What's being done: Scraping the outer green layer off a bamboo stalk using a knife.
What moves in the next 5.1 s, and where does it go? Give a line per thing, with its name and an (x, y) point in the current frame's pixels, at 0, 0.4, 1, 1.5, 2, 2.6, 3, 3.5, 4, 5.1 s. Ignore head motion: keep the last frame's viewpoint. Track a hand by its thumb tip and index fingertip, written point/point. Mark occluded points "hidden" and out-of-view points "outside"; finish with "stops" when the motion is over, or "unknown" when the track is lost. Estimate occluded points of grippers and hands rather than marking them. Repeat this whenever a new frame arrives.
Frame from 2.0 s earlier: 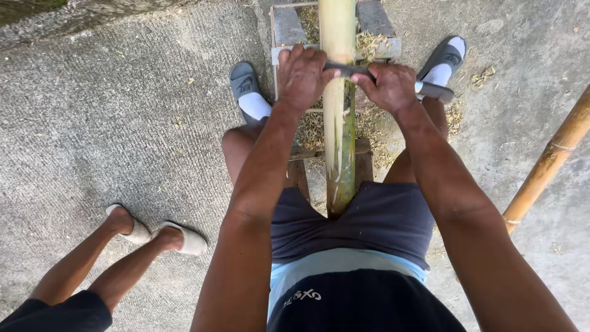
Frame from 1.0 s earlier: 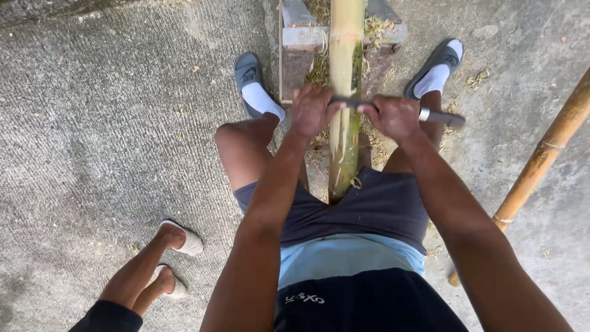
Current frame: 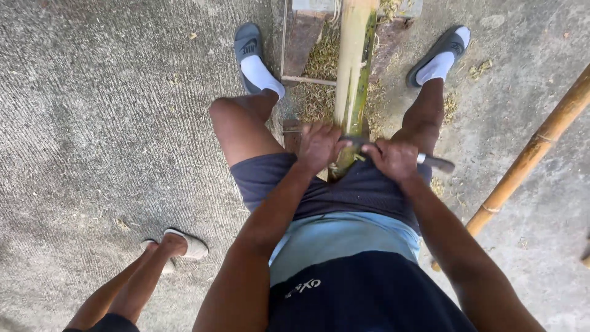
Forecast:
long knife with dark handle: (360, 142) (374, 30) (359, 84) (358, 125) (362, 42) (355, 160) (365, 33) (361, 83) (357, 118) (353, 147)
left hand: (352, 141)/(340, 129) (365, 31)/(347, 23) (350, 85)/(334, 80) (349, 127)/(337, 124) (356, 46)/(338, 39) (343, 162)/(333, 151) (357, 39)/(343, 27) (353, 82)/(338, 65) (343, 120)/(332, 106) (341, 149)/(328, 137)
right hand: (362, 150)/(379, 152) (376, 33)/(393, 39) (359, 89)/(378, 95) (360, 130)/(375, 133) (365, 46)/(390, 50) (355, 164)/(369, 163) (370, 37)/(389, 41) (362, 86)/(381, 89) (358, 122)/(373, 126) (355, 153)/(368, 154)

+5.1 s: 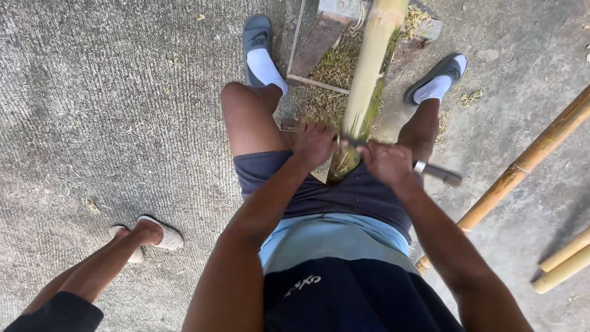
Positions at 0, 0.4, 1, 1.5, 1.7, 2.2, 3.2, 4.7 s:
long knife with dark handle: (358, 144) (375, 74) (374, 62) (357, 141) (359, 134) (393, 24) (360, 137) (359, 152)
left hand: (345, 144)/(334, 132) (360, 75)/(353, 60) (364, 63)/(353, 51) (343, 140)/(335, 133) (345, 138)/(337, 124) (388, 23)/(370, 9) (354, 138)/(340, 131) (351, 153)/(338, 143)
right hand: (359, 149)/(370, 152) (378, 78)/(392, 88) (376, 63)/(390, 74) (360, 144)/(369, 148) (361, 141)/(373, 147) (385, 33)/(396, 44) (362, 141)/(372, 146) (366, 154)/(374, 156)

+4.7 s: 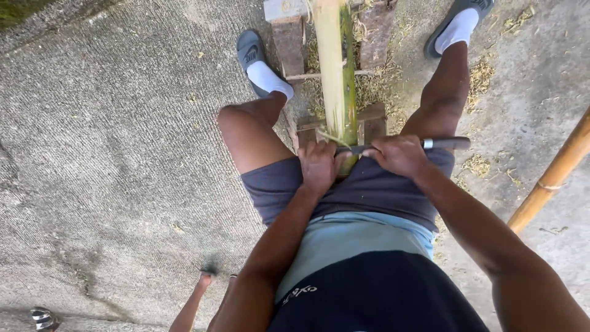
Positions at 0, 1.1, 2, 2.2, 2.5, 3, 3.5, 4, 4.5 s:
long knife with dark handle: (358, 149) (350, 64) (354, 141) (347, 80) (341, 11) (345, 74) (352, 146) (347, 55) (342, 27)
left hand: (348, 153)/(334, 145) (337, 68)/(319, 62) (344, 147)/(328, 143) (335, 84)/(320, 80) (331, 21)/(306, 10) (336, 80)/(316, 73) (342, 154)/(328, 143) (337, 60)/(319, 55) (333, 35)/(314, 30)
right hand: (365, 151)/(378, 148) (348, 68)/(371, 72) (359, 148)/(376, 146) (348, 83)/(371, 89) (344, 21)/(369, 24) (344, 78)/(371, 82) (355, 152)/(374, 153) (347, 62)/(372, 67) (341, 32)/(372, 36)

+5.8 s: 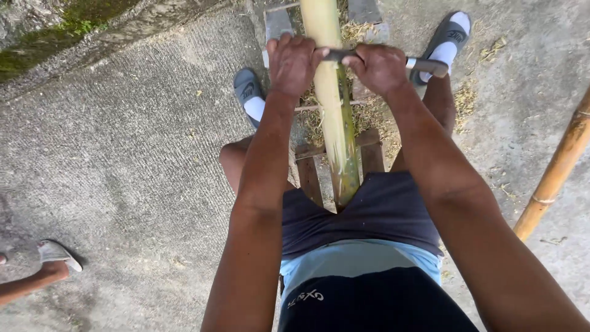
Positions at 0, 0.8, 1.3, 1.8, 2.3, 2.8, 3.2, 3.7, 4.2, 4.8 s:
long knife with dark handle: (343, 55) (345, 99) (354, 160) (342, 46) (345, 63) (345, 72) (348, 118) (354, 173) (340, 49) (349, 129)
left hand: (327, 53)/(313, 53) (335, 103)/(316, 99) (345, 163)/(329, 157) (333, 46)/(314, 38) (333, 67)/(316, 59) (335, 74)/(318, 67) (337, 122)/(321, 116) (343, 178)/(328, 170) (327, 53)/(307, 50) (338, 135)/(321, 130)
right hand: (341, 61)/(357, 63) (344, 102)/(364, 103) (359, 162)/(370, 159) (341, 56)/(359, 62) (343, 74)/(363, 81) (344, 78)/(362, 83) (348, 122)/(367, 122) (357, 177)/(371, 174) (341, 56)/(364, 60) (348, 134)/(373, 138)

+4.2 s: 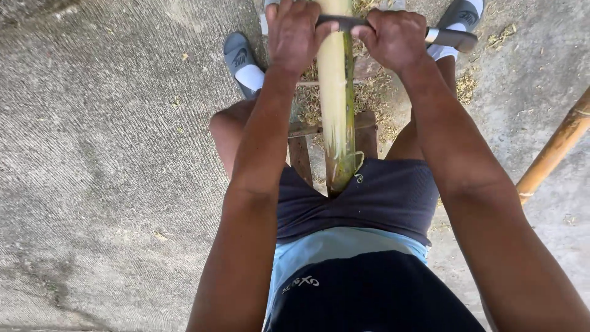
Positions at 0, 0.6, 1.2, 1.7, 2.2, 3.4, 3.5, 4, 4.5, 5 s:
long knife with dark handle: (352, 23) (355, 112) (358, 136) (360, 21) (354, 94) (353, 28) (356, 37) (356, 70) (357, 76) (355, 97)
left hand: (339, 26)/(317, 21) (343, 118)/(325, 112) (346, 139)/(331, 131) (348, 27)/(328, 18) (341, 98)/(322, 94) unknown
right hand: (352, 32)/(376, 38) (353, 117)/(378, 123) (359, 142)/(375, 141) (359, 29)/(383, 33) (352, 99)/(374, 101) (352, 36)/(372, 43) (351, 43)/(371, 50) (355, 75)/(376, 79) (357, 85)/(376, 92) (356, 101)/(373, 105)

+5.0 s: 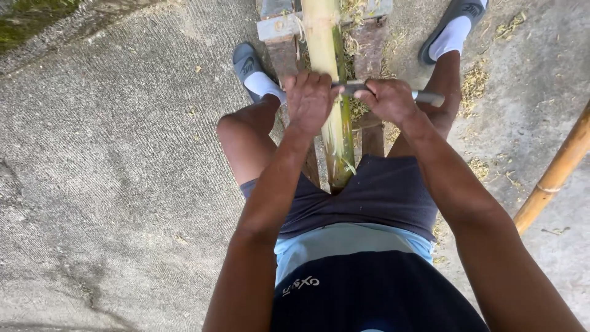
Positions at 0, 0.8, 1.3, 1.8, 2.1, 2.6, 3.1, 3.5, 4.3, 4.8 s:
long knife with dark handle: (353, 89) (343, 11) (348, 113) (353, 87) (349, 19) (353, 117) (356, 132) (349, 18) (357, 145) (349, 99)
left hand: (343, 91)/(328, 87) (331, 16)/(311, 11) (336, 118)/(322, 111) (344, 92)/(328, 89) (339, 23)/(320, 19) (343, 122)/(326, 120) (345, 135)/(330, 129) (338, 21)/(318, 16) (345, 148)/(330, 145) (339, 104)/(322, 99)
right hand: (355, 93)/(372, 96) (344, 21)/(370, 26) (350, 118)/(371, 122) (358, 93)/(378, 97) (354, 28)/(379, 32) (355, 122)/(375, 124) (360, 137)/(379, 139) (352, 27)/(376, 31) (359, 148)/(375, 146) (351, 103)/(371, 105)

